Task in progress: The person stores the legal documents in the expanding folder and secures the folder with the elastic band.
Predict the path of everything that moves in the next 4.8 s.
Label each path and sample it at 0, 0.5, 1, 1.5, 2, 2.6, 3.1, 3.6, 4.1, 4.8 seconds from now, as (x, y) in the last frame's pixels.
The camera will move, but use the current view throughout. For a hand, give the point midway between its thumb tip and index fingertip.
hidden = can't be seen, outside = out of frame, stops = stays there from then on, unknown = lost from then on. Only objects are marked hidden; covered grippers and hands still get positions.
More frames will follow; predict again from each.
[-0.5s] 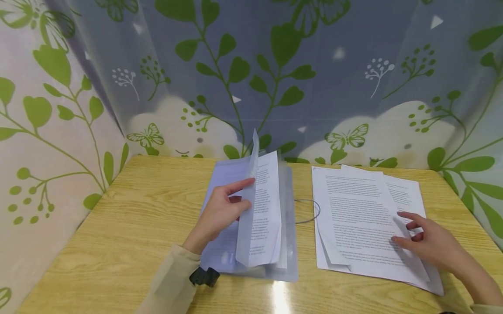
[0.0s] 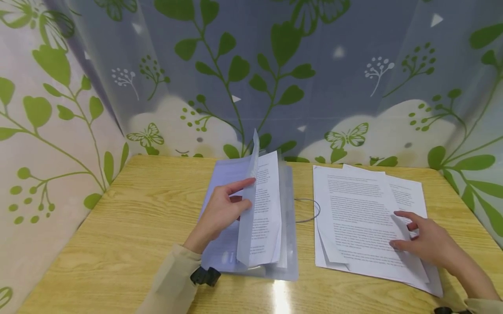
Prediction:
printed document stack with folded corner: (361, 220) (362, 219) (362, 219) (362, 219) (363, 220) (361, 222) (370, 215) (379, 208) (384, 203) (374, 198)
right hand: (386, 224) (384, 223) (386, 219) (385, 220) (392, 218) (390, 226) (399, 220) (410, 217) (421, 213) (411, 211)

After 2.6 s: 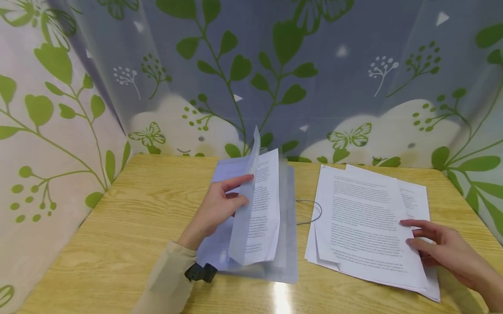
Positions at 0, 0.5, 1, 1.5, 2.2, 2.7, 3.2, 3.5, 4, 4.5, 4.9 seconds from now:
printed document stack with folded corner: (364, 222) (373, 216) (382, 209) (388, 204) (377, 199) (363, 197) (350, 195) (345, 195) (336, 198) (326, 199) (319, 199)
right hand: (393, 227) (402, 221) (414, 218) (425, 214) (415, 212) (399, 209) (388, 207) (381, 206) (372, 205) (362, 204) (356, 202)

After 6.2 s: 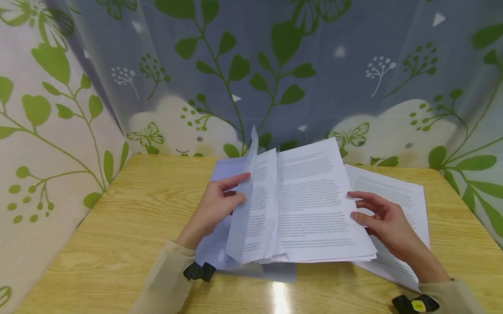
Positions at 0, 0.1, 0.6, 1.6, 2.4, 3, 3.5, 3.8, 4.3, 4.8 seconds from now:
printed document stack with folded corner: (309, 201) (307, 202) (300, 202) (293, 203) (291, 205) (289, 206) (288, 206) stops
right hand: (344, 202) (343, 202) (334, 201) (324, 202) (320, 200) (316, 201) (311, 200) (309, 201) (306, 201) (303, 202)

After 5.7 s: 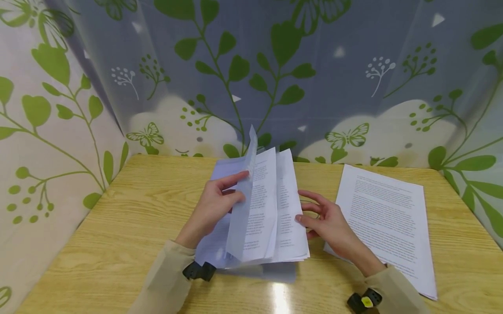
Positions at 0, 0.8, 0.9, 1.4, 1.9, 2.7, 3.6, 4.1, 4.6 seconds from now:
right hand: (294, 202) (288, 202) (287, 202) (285, 202) (289, 205) (283, 207) (291, 206) (308, 208) (332, 207)

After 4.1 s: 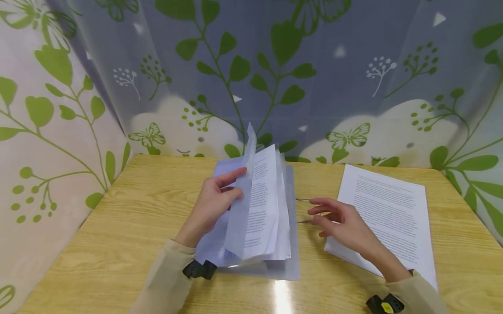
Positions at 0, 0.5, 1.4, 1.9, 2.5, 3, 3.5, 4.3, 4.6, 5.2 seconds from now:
right hand: (309, 207) (333, 207) (370, 209) (387, 214) (401, 220) (409, 227) (407, 228) (405, 227) (403, 227) (401, 219)

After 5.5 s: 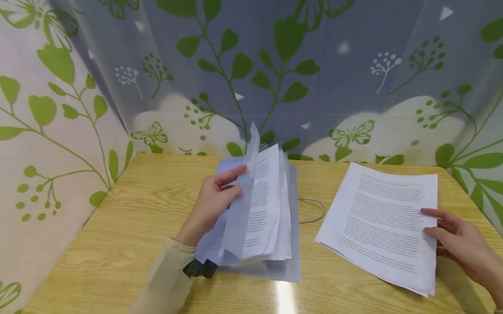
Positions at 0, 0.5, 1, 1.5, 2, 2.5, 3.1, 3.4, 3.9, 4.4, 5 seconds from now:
printed document stack: (384, 221) (388, 218) (400, 221) (405, 219) (408, 209) (404, 207) (383, 207) (373, 205) (360, 206) (350, 204) (340, 204)
right hand: (410, 214) (414, 215) (428, 207) (436, 205) (444, 207) (440, 204) (417, 203) (409, 202) (395, 202) (385, 200) (372, 197)

